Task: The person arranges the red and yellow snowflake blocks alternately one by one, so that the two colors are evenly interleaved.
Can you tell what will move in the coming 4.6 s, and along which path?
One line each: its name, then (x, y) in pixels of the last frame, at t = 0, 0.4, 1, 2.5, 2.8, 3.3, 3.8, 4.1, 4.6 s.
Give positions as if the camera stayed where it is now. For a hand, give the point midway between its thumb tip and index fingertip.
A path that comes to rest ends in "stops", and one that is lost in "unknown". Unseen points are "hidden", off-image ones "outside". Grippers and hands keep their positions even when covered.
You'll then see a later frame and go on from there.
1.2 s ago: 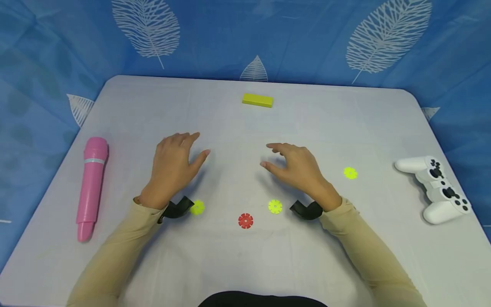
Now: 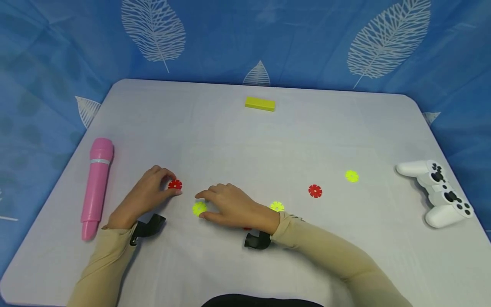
red snowflake block: (176, 185) (175, 185) (171, 176) (219, 140) stops
left hand: (177, 186) (176, 187) (176, 179) (225, 139) stops

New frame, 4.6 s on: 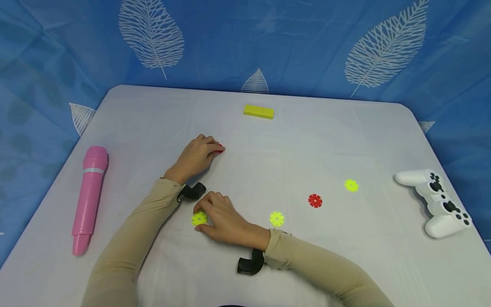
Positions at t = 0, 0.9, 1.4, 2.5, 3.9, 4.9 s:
yellow snowflake block: (199, 219) (194, 223) (201, 211) (231, 151) stops
left hand: (222, 150) (222, 150) (221, 150) (221, 150) (221, 151) (233, 153)
right hand: (195, 222) (193, 229) (199, 213) (231, 149) (231, 148) (241, 159)

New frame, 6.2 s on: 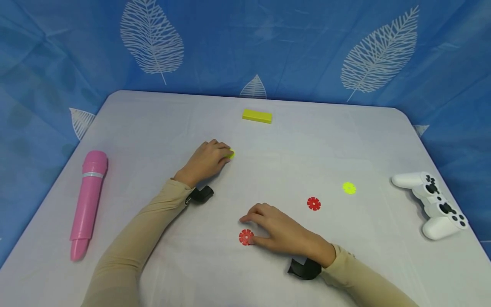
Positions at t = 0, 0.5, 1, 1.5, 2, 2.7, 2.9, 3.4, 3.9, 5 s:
red snowflake block: (246, 237) (246, 237) (247, 237) (246, 238) (244, 243) (251, 234) (257, 222) (269, 198) (260, 165) (241, 152)
right hand: (246, 233) (243, 240) (245, 241) (243, 244) (240, 249) (246, 239) (252, 226) (268, 198) (259, 165) (241, 151)

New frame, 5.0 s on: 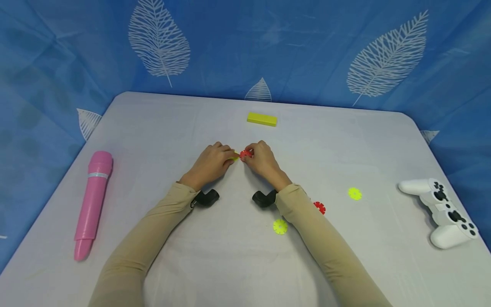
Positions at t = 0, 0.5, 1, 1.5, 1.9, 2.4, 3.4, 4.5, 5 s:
left hand: (237, 159) (237, 159) (237, 159) (238, 157) (240, 158) (249, 158) (253, 160) unknown
right hand: (245, 154) (245, 155) (248, 158) (258, 186) (267, 206) (273, 214) (279, 226) (275, 231) (270, 234)

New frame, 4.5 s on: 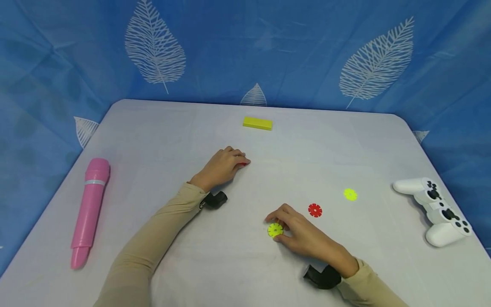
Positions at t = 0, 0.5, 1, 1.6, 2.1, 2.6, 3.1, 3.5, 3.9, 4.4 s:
yellow snowflake block: (275, 230) (276, 230) hidden hidden (279, 192) (259, 162) (254, 156) (256, 159) (254, 161) (253, 162)
right hand: (272, 233) (267, 236) (271, 234) (272, 228) (273, 192) (256, 162) (250, 154) (253, 157) stops

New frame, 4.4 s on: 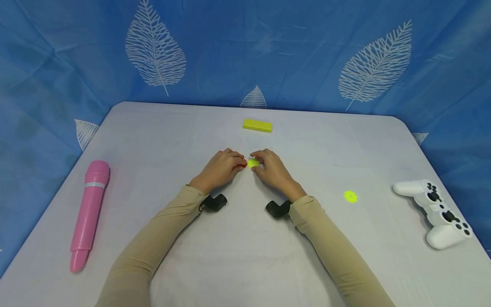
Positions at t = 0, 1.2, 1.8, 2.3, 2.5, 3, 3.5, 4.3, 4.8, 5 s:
red snowflake block: (316, 212) (316, 212) (316, 212) (316, 212) (317, 213) (316, 213) (315, 213) (311, 216) (304, 218) (300, 214)
left hand: (246, 165) (262, 167) stops
right hand: (252, 162) (295, 200) (317, 212) (316, 216) (316, 217) (316, 216) (314, 216) (305, 218) (299, 219) (296, 214)

